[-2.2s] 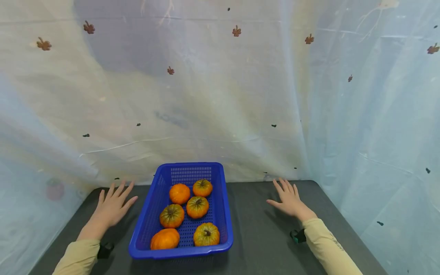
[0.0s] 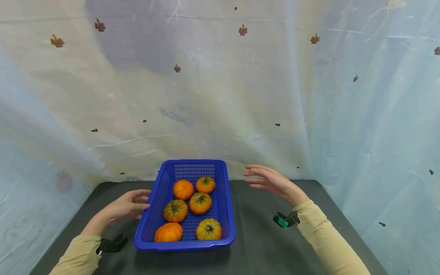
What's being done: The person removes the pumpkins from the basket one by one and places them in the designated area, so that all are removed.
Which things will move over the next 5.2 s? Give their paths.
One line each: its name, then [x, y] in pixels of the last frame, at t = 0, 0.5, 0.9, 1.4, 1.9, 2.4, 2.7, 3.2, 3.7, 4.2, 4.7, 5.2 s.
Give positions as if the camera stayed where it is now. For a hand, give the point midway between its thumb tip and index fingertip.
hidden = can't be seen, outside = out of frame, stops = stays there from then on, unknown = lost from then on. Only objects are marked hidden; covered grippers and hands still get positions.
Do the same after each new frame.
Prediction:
right hand: [246, 169] [229, 163] [214, 164] [203, 171] [198, 177] [196, 181] [197, 184] [195, 189] [195, 190] [196, 192] [194, 193] [195, 195]

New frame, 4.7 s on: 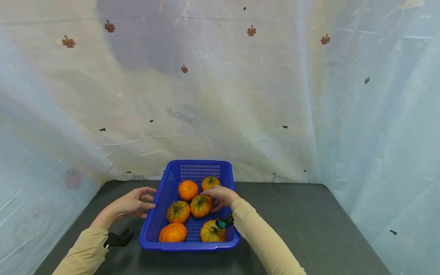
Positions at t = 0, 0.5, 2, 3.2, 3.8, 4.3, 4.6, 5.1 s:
small orange-green pumpkin: [201, 206] [201, 207] [203, 190] [238, 182] [250, 185] [255, 190] [255, 194] [254, 195]
right hand: [199, 194] [199, 196] [202, 182] [240, 175] [253, 180] [258, 186] [259, 190] [258, 191]

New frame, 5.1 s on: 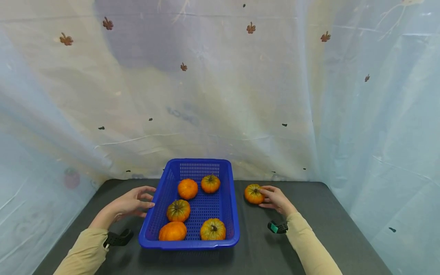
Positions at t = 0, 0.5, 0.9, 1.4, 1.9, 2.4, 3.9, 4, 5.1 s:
right hand: [258, 190] [256, 190] [256, 189] [262, 187] [264, 178] [255, 168] [205, 183] [204, 184] [194, 210]

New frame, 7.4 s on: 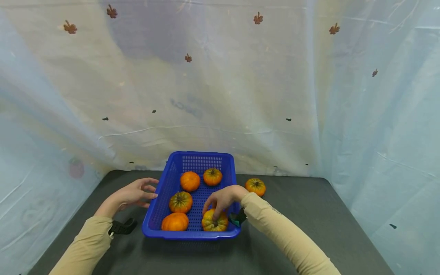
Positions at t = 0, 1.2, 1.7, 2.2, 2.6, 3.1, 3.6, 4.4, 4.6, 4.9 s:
small yellow-orange pumpkin: [214, 221] [231, 186] [253, 176] [276, 183] [283, 189] [282, 195] stops
right hand: [205, 219] [227, 178] [252, 169] [277, 178] [284, 186] [284, 192] [283, 191] stops

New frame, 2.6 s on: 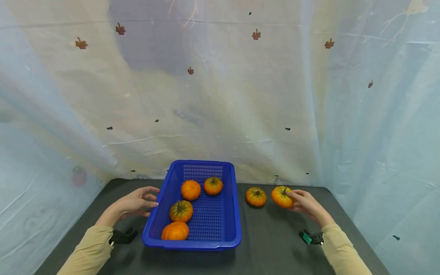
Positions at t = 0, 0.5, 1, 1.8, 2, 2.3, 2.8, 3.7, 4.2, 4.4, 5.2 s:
right hand: [285, 194] [285, 200] [284, 200] [282, 197] [282, 197] [282, 198] [288, 193] [259, 171] [238, 172] [230, 173] [196, 185]

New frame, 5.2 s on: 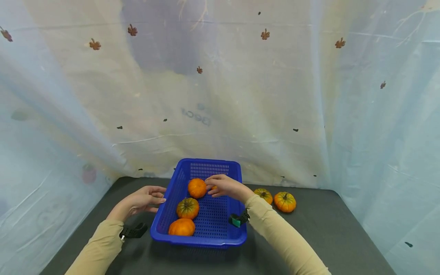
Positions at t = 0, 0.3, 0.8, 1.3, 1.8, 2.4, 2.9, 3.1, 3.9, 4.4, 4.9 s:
small orange-green pumpkin: [188, 209] [188, 209] [188, 209] [188, 209] [188, 209] [186, 208] [186, 208] [186, 208] [186, 201] [196, 187] [211, 176]
right hand: [202, 183] [197, 187] [190, 192] [188, 198] [187, 200] [186, 200] [186, 203] [186, 203] [188, 194] [198, 182] [214, 172]

